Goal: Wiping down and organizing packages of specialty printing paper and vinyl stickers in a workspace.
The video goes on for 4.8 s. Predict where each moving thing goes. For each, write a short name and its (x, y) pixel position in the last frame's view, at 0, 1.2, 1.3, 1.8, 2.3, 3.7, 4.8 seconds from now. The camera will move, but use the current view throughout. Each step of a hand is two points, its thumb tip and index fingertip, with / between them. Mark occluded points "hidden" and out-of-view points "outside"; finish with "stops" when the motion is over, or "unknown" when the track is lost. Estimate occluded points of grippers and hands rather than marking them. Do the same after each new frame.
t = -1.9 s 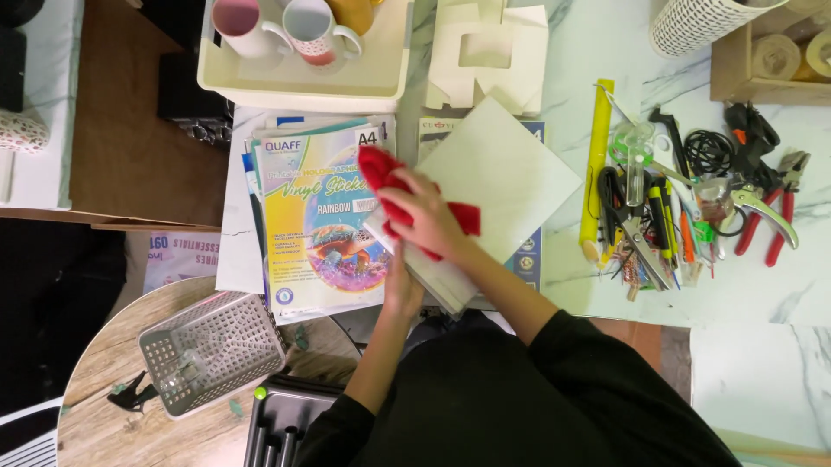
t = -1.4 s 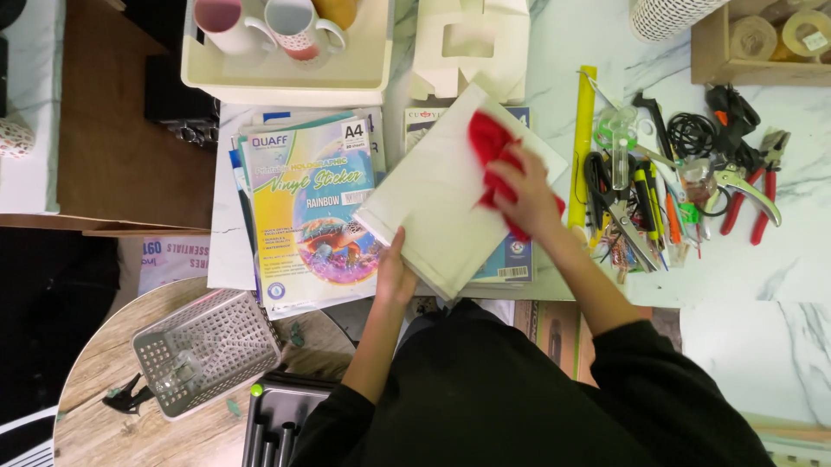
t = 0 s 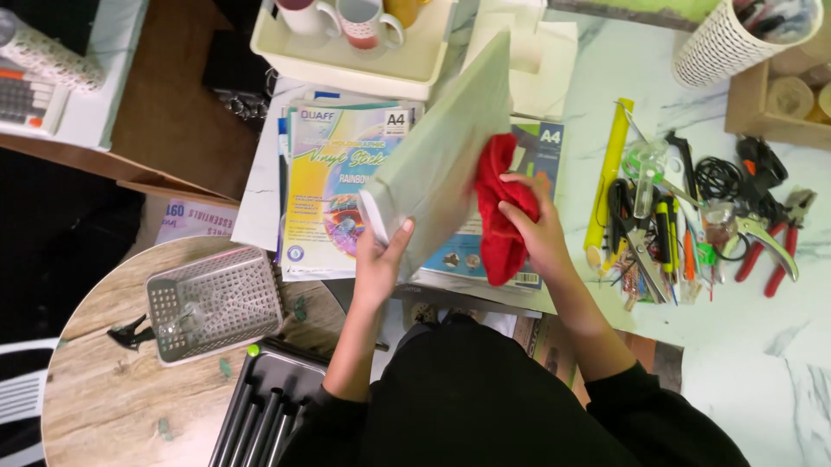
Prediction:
red cloth: (503, 208) (452, 200) (428, 221) (476, 120) (445, 239) (533, 241) (577, 282)
Quaff matte inkjet paper pack: (439, 158) (332, 179) stops
left hand: (409, 226)/(405, 213) (390, 269)/(384, 228) (418, 269)/(412, 229) (430, 267)/(420, 231) (427, 270)/(418, 227) (470, 287)/(480, 244) (488, 299)/(493, 259)
right hand: (501, 207)/(507, 180) (456, 211)/(449, 176) (443, 249)/(425, 217) (464, 139)/(460, 114) (443, 273)/(433, 248) (519, 270)/(525, 239) (582, 273)/(594, 254)

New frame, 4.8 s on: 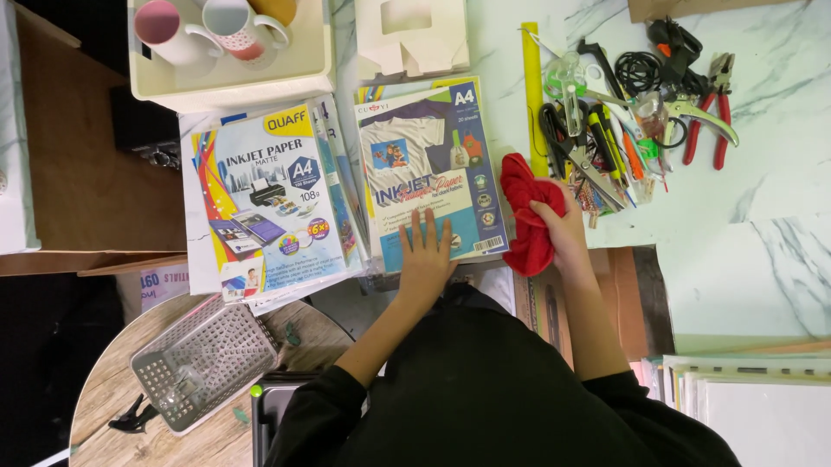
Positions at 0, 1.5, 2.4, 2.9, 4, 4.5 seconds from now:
red cloth: (530, 214) (355, 208) (434, 76) (383, 201) (475, 122) (476, 125)
blue T-shirt transfer paper pack: (431, 175) (418, 175) (410, 184) (422, 175) (411, 179) (394, 178)
left hand: (456, 260)/(446, 220) (346, 243)/(373, 219) (359, 236)/(380, 221) (358, 238)/(377, 220) (378, 235)/(388, 224) (370, 236)/(365, 223)
right hand: (531, 204)/(537, 181) (356, 227)/(334, 209) (423, 93)/(411, 66) (383, 227)/(362, 202) (465, 131)/(471, 97) (466, 129)/(476, 98)

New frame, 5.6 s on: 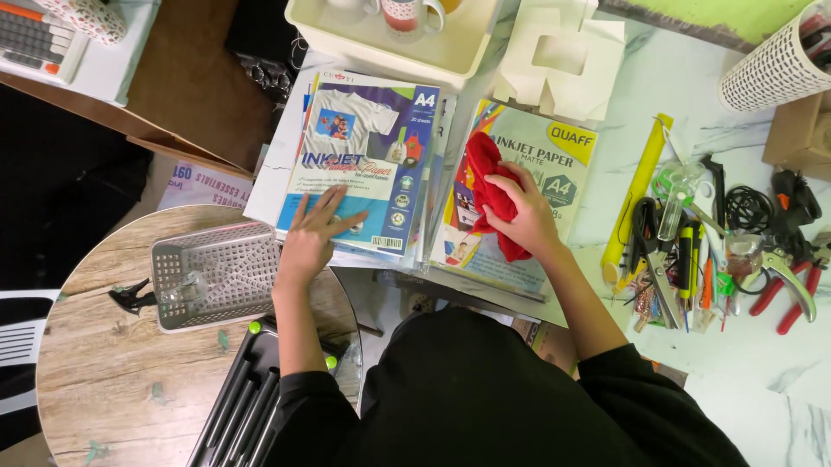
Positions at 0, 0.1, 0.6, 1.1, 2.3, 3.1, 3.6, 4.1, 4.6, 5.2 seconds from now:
red cloth: (493, 195) (497, 193) (473, 218) (482, 152) (545, 227) (600, 256) (607, 288) (590, 299) (593, 276) (555, 256)
Quaff matte inkjet paper pack: (517, 192) (517, 192) (517, 192) (517, 192) (517, 192) (517, 192) (523, 183) (523, 183) (529, 170) (504, 212)
left hand: (324, 233)/(365, 211) (323, 243)/(365, 217) (453, 262)/(445, 216) (436, 246)/(440, 228) (508, 315)/(514, 251) (524, 291)/(538, 247) (525, 275)/(539, 242) (522, 271)/(536, 238) (506, 227)/(501, 214) (442, 231)/(459, 225)
right hand: (486, 209)/(488, 177) (488, 208)/(491, 176) (473, 247)/(463, 219) (470, 182)/(469, 158) (536, 256)/(538, 226) (617, 251)/(622, 231) (631, 275)/(608, 257) (615, 289)/(596, 262) (627, 288)/(614, 254) (551, 269)/(568, 231)

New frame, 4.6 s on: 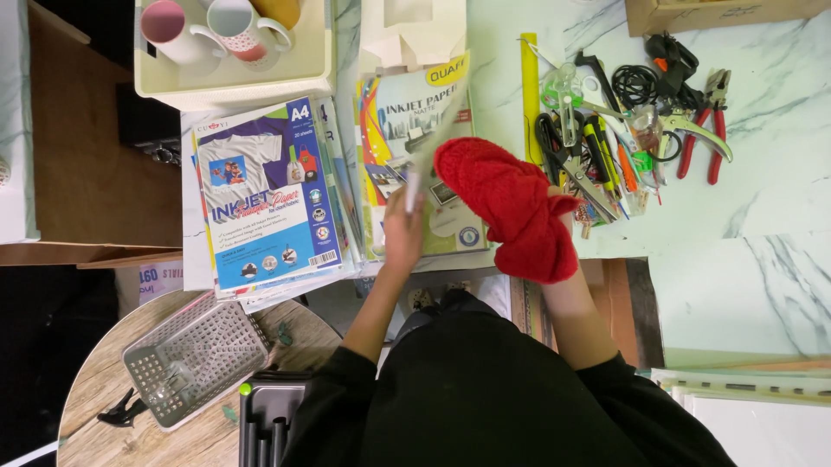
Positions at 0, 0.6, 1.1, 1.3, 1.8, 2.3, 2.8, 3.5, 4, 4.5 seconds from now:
red cloth: (512, 208) (467, 204) (448, 109) (401, 140) (460, 166) (469, 150) (411, 194) (419, 200) stops
Quaff matte inkjet paper pack: (428, 136) (427, 184) (430, 193) (435, 182) (431, 182) (374, 155) (278, 198) (284, 195) (280, 196) (275, 194)
left hand: (421, 197)/(414, 187) (369, 226)/(387, 214) (377, 232)/(391, 220) (377, 231)/(389, 220) (383, 229)/(386, 221) (340, 258)/(332, 242) (298, 276)/(303, 233) (355, 271)/(307, 235) (380, 257)/(354, 223) (353, 256)/(345, 226)
right hand: (542, 205)/(522, 180) (468, 217)/(468, 177) (434, 125)/(423, 96) (393, 161)/(381, 139) (460, 189)/(449, 159) (468, 162)/(461, 135) (413, 204)/(400, 180) (416, 212)/(402, 189) stops

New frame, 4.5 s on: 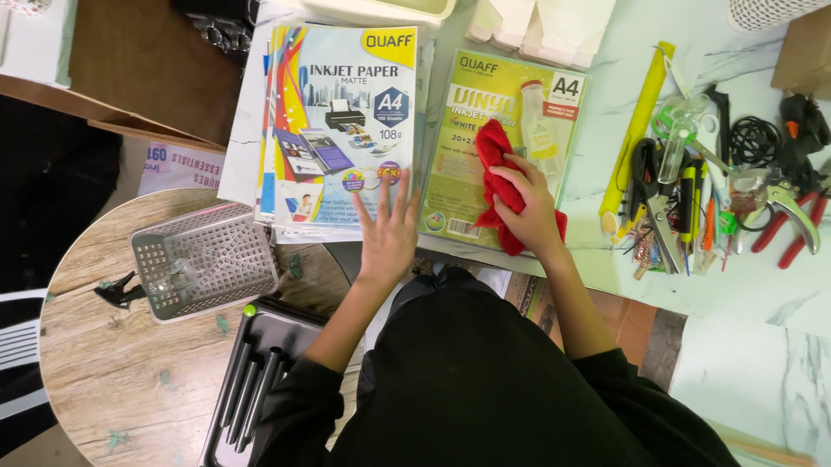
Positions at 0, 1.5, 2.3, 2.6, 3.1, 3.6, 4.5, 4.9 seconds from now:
red cloth: (504, 185) (452, 209) (498, 209) (518, 246) (651, 210) (462, 227) (484, 202) (579, 148)
yellow-green glossy vinyl sticker pack: (504, 150) (504, 150) (504, 150) (509, 168) (521, 148) (509, 164) (509, 166) (492, 160)
left hand: (409, 220)/(413, 187) (459, 254)/(459, 221) (470, 256)/(463, 208) (465, 253)/(469, 211) (463, 228)/(466, 214) (445, 218)/(455, 209) (448, 217)/(457, 208) (460, 217)/(462, 204)
right hand: (495, 200)/(494, 171) (450, 225)/(435, 185) (492, 236)/(496, 192) (512, 269)/(523, 232) (645, 224)/(691, 194) (464, 260)/(447, 224) (480, 223)/(478, 196) (570, 145)/(585, 120)

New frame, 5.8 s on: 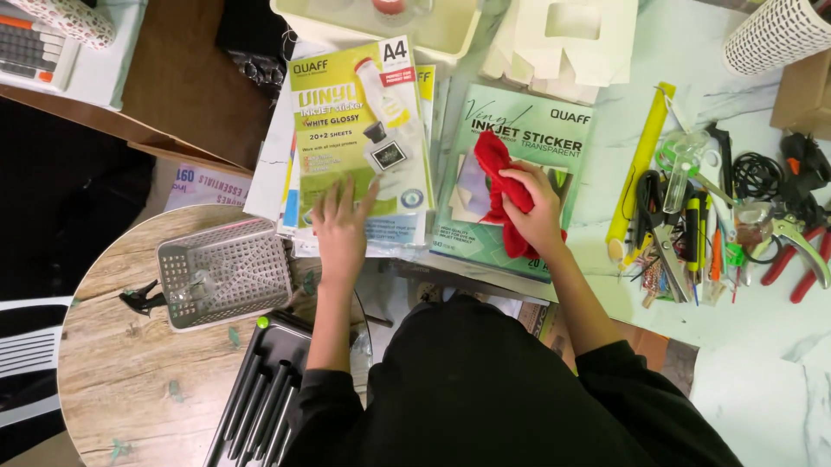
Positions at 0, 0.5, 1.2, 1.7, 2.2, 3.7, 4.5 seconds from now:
red cloth: (509, 192) (506, 203) (523, 114) (516, 218) (563, 127) (691, 236) (521, 187)
teal transparent vinyl sticker pack: (510, 182) (510, 182) (510, 182) (510, 182) (510, 182) (497, 137) (532, 204)
left hand: (347, 209)/(373, 182) (462, 273)/(471, 257) (467, 263)/(473, 251) (474, 260)/(478, 251) (473, 258)/(485, 233) (458, 197)/(468, 183) (490, 259)/(508, 262)
right hand: (506, 194)/(506, 171) (501, 216)/(498, 186) (511, 119)/(516, 88) (508, 240)/(509, 210) (550, 135)/(562, 106) (692, 248)/(724, 226) (515, 187)/(509, 163)

